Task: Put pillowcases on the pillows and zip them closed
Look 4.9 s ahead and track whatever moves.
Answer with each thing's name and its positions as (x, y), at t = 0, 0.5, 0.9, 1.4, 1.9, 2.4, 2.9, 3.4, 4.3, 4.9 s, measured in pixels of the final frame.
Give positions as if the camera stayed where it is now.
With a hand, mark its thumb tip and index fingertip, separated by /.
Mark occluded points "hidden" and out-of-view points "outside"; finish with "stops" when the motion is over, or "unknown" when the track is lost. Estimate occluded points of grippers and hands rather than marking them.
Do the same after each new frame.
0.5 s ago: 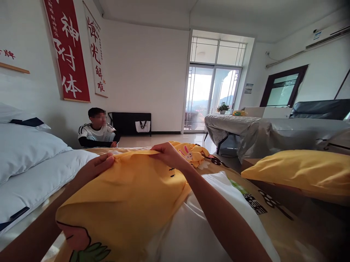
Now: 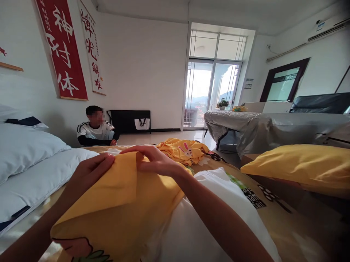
yellow pillowcase with rabbit and carrot print: (129, 207) (126, 211) (126, 209) (129, 208) (127, 210) (139, 203) (130, 199) (131, 200) (130, 200) (127, 200)
left hand: (120, 155)/(115, 167) (128, 165)/(126, 160) (130, 158)/(123, 165) (126, 157)/(120, 167) unknown
right hand: (132, 170)/(118, 159) (128, 162)/(121, 157) (135, 159)/(127, 155) (131, 165)/(126, 164) (130, 169)/(119, 172) (130, 158)/(129, 158) (128, 153)/(133, 159) (126, 155)/(136, 157) (126, 163)/(132, 163) (125, 160)/(130, 160)

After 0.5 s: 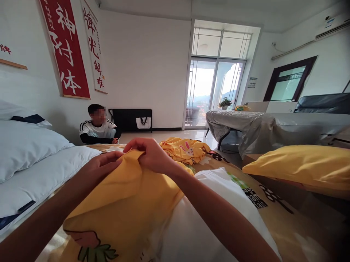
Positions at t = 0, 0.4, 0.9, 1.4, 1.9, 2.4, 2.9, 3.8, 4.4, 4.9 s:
yellow pillowcase with rabbit and carrot print: (129, 207) (128, 206) (131, 205) (129, 207) (141, 200) (132, 196) (133, 197) (132, 198) (130, 198) (130, 193)
left hand: (130, 163)/(128, 158) (132, 156)/(125, 163) (128, 155)/(122, 165) unknown
right hand: (130, 160)/(124, 155) (137, 157)/(129, 153) (133, 163)/(128, 162) (132, 167)/(121, 169) (132, 157)/(131, 156) (130, 152)/(135, 157) (128, 154)/(137, 156) (128, 161)/(134, 161) (127, 159)/(132, 158) (127, 153)/(130, 153)

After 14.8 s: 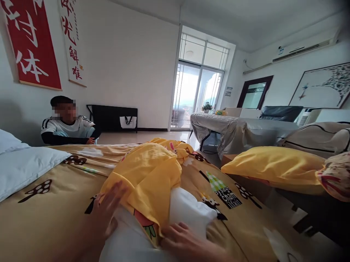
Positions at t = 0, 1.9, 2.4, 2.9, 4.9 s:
yellow pillowcase with rabbit and carrot print: (145, 182) hidden hidden (158, 183) (150, 169)
white pillow insert: (164, 222) hidden hidden (163, 222) (159, 206)

